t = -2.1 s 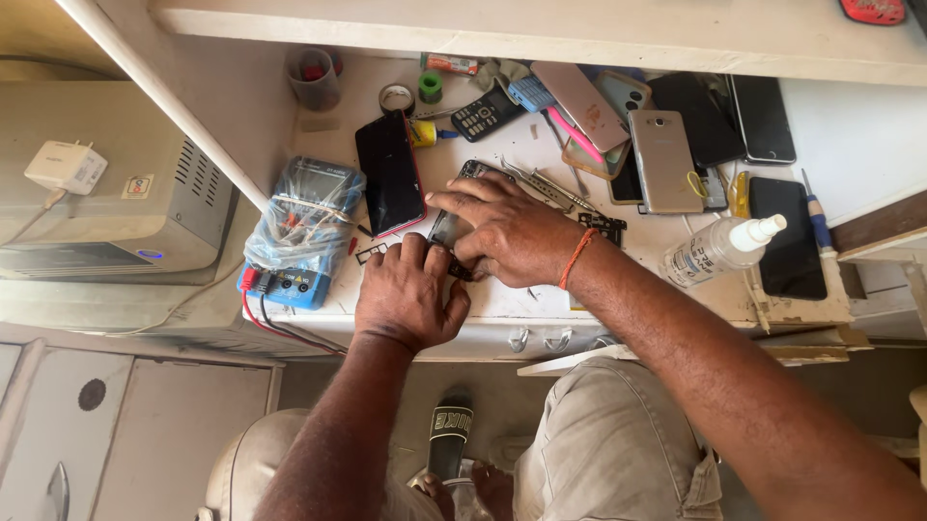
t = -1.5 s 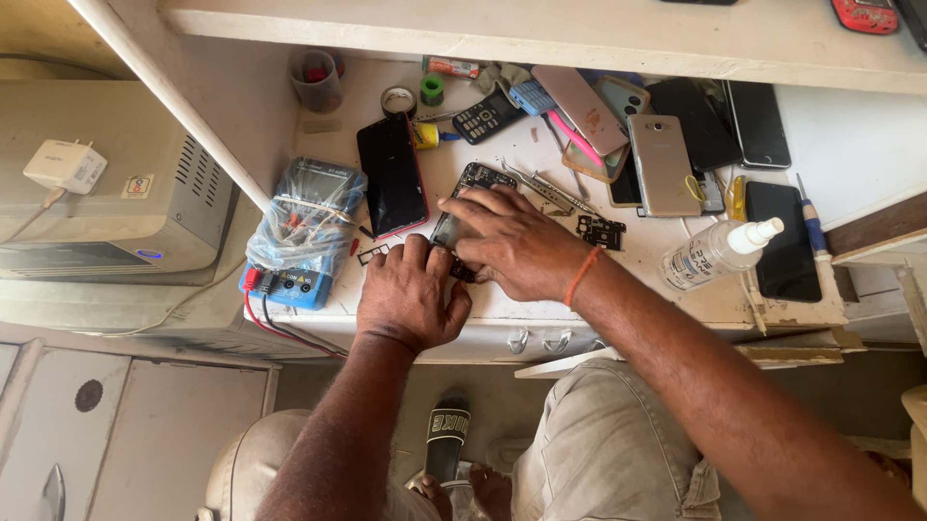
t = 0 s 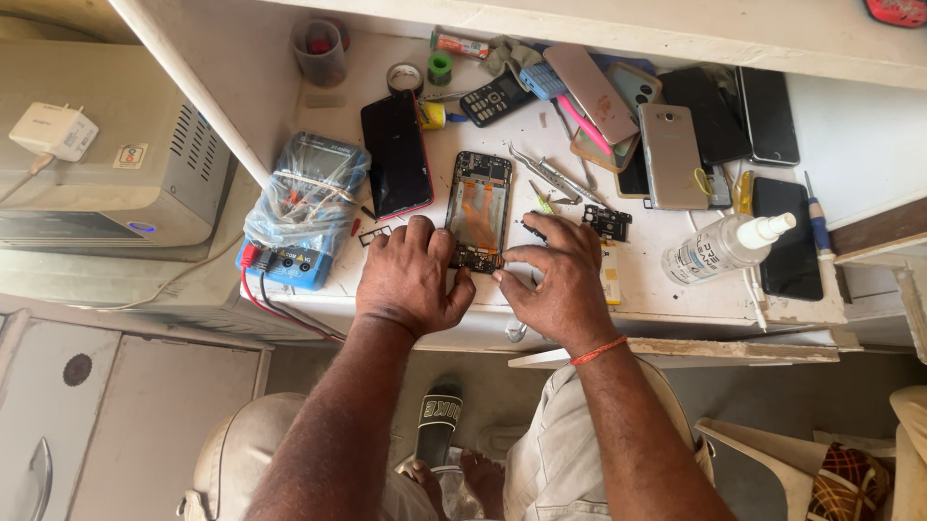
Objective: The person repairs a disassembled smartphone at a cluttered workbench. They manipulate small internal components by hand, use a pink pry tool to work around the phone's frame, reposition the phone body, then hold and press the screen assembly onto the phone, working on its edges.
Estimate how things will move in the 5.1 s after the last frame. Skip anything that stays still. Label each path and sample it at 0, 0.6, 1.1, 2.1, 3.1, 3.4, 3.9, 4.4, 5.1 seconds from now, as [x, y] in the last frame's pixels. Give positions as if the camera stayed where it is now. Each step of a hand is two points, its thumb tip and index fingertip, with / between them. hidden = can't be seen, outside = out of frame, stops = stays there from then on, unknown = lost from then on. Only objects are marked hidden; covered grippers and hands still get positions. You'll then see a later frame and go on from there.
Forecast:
disassembled smartphone body: [477, 211] [560, 185] [434, 213] [421, 210] [414, 205] [414, 203] [410, 198] [400, 198] [400, 198]
red smartphone: [397, 155] [397, 155] [397, 155] [397, 155] [397, 155] [397, 155] [397, 155] [335, 145] [330, 158]
left hand: [458, 276]/[434, 250] [513, 252]/[494, 214] [408, 265]/[394, 235] [403, 263]/[381, 247] [399, 259]/[377, 243] [400, 255]/[378, 243] [395, 232]/[377, 226] [356, 182]/[313, 161] [342, 184]/[351, 194]
right hand: [501, 277]/[507, 260] [592, 267]/[602, 245] [516, 246]/[516, 239] [448, 265]/[448, 247] [446, 254]/[445, 246] [442, 245]/[443, 239] [439, 237]/[445, 229] [438, 232]/[440, 224] [432, 236]/[436, 230]

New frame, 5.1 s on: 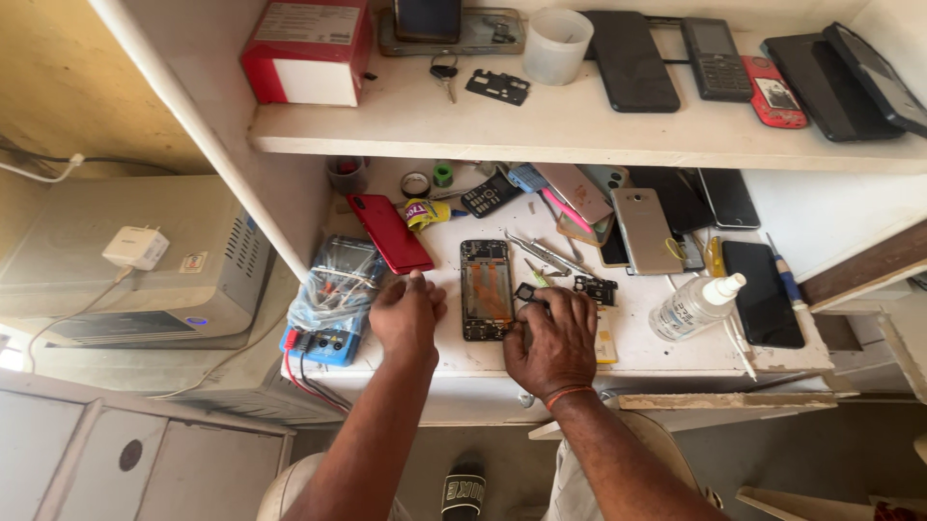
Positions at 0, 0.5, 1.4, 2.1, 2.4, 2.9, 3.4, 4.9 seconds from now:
disassembled smartphone body: [487, 289] [487, 298] [504, 300] [512, 300] [510, 300] [502, 302] [495, 304] [476, 306]
pink toothbrush: [566, 210] [566, 210] [566, 210] [586, 225] [581, 228] [585, 254] [621, 219] [515, 371]
small blue ribbed object: [527, 178] [527, 178] [527, 178] [555, 198] [556, 202] hidden hidden hidden
left hand: [418, 271]/[425, 280] [475, 341]/[466, 337] [493, 338]/[476, 340] [499, 339]/[482, 341] [497, 340]/[481, 343] [487, 341]/[472, 341] [480, 344]/[465, 344] [470, 348]/[449, 349]
right hand: [520, 327]/[523, 319] [518, 334]/[523, 327] [553, 316]/[553, 308] [572, 222]/[577, 216] [575, 226]/[578, 218] [585, 253]/[578, 249] [623, 223]/[616, 190] [560, 419]/[542, 370]

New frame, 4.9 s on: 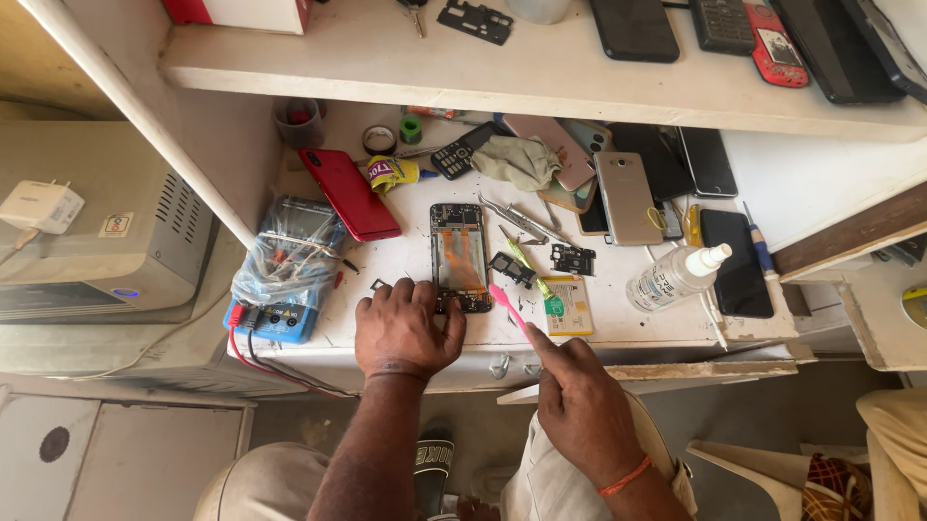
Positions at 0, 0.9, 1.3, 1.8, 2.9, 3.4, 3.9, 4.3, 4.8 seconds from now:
disassembled smartphone body: [459, 258] [443, 257] stops
pink toothbrush: [520, 321] [498, 323] [495, 326] [496, 325] [529, 297] [499, 324] stops
left hand: [452, 304]/[429, 306] [439, 304]/[413, 307] [437, 304]/[412, 307] [436, 304]/[411, 309] [434, 305]/[408, 308] [434, 306]/[410, 307] stops
right hand: [550, 375]/[531, 325] [528, 374]/[509, 330] [521, 372]/[505, 331] [522, 368]/[506, 331] [545, 339]/[536, 315] [522, 358]/[506, 319] [522, 362]/[504, 325] stops

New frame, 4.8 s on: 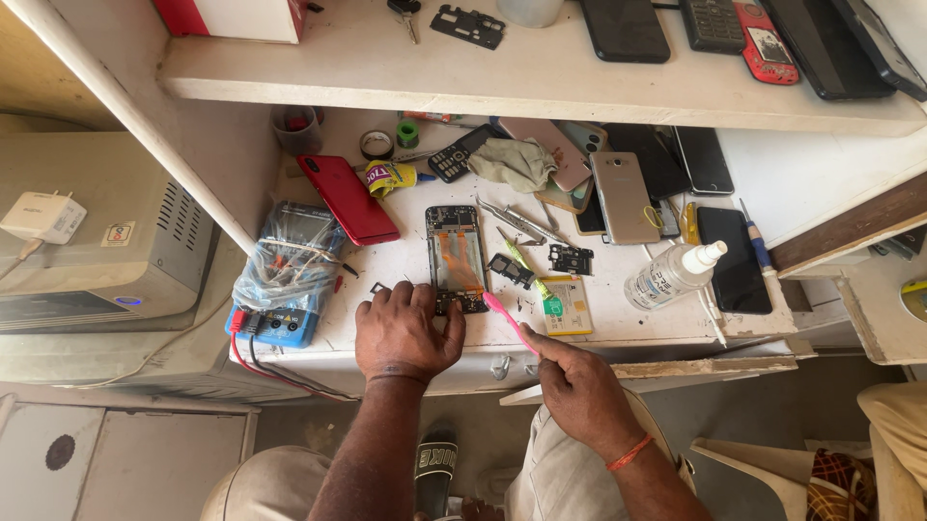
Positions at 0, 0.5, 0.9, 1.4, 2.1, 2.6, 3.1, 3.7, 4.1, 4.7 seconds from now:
pink toothbrush: [517, 329] [516, 329] [521, 324] [521, 321] [517, 322] [518, 320] [522, 321] [527, 325] stops
left hand: [453, 306]/[429, 306] [455, 305]/[429, 309] [456, 304]/[430, 309] [455, 304]/[430, 309] [452, 305]/[431, 310] [452, 304]/[434, 289] [454, 306]/[439, 296] stops
right hand: [546, 359]/[525, 328] [542, 362]/[523, 328] [544, 360]/[526, 324] [547, 358]/[530, 319] [543, 359]/[525, 320] [541, 356]/[525, 320] [548, 359]/[529, 321] [554, 357]/[536, 322] stops

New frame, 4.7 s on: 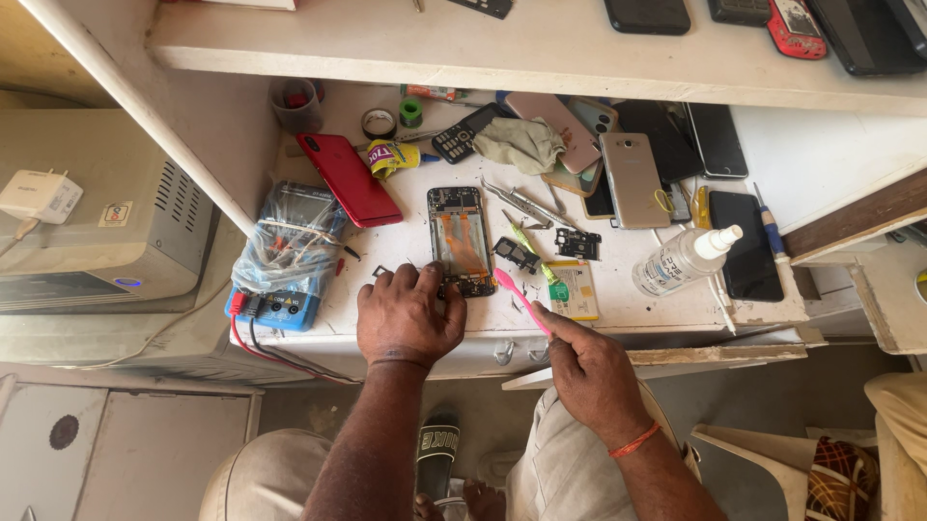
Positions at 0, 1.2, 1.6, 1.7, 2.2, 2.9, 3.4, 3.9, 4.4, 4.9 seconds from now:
pink toothbrush: [529, 307] [525, 315] [525, 316] [523, 306] [537, 295] [520, 310] [523, 305] [525, 306] [524, 317] [508, 316]
right hand: [554, 337]/[536, 306] [548, 349]/[531, 313] [549, 350]/[531, 313] [547, 339]/[529, 305] [561, 332]/[547, 299] [547, 340]/[530, 310] [549, 335]/[531, 305] [550, 340]/[532, 308] [554, 344]/[534, 316] [534, 344]/[513, 311]

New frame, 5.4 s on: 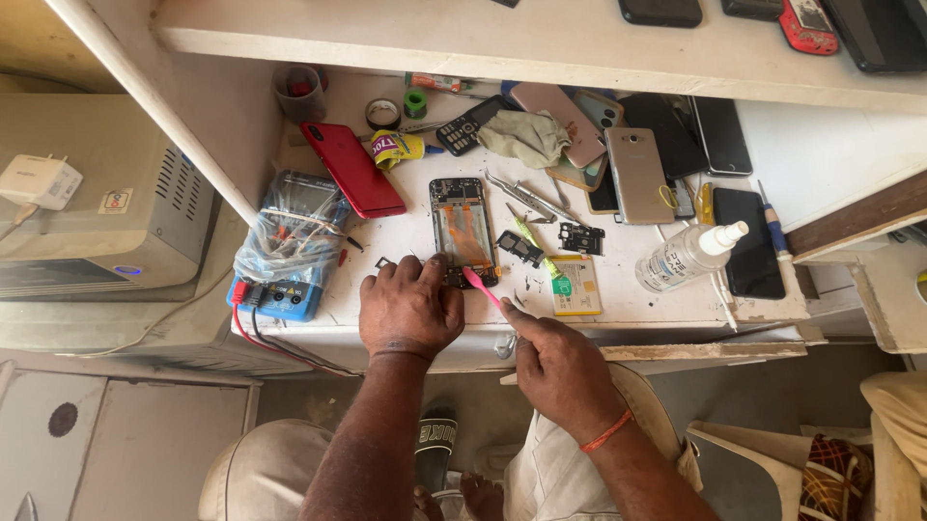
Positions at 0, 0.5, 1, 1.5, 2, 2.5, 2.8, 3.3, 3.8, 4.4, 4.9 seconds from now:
pink toothbrush: [500, 304] [498, 303] [508, 299] [495, 307] [509, 301] [511, 296] [510, 296] [497, 305] [486, 294] [480, 307] [512, 301]
right hand: [527, 338]/[509, 302] [526, 341]/[507, 305] [528, 335]/[511, 300] [524, 341]/[507, 304] [535, 336]/[518, 300] [535, 334]/[518, 298] [532, 334]/[513, 297] [526, 338]/[507, 300] [514, 335]/[495, 295] [507, 337]/[487, 300] [535, 336]/[517, 301]

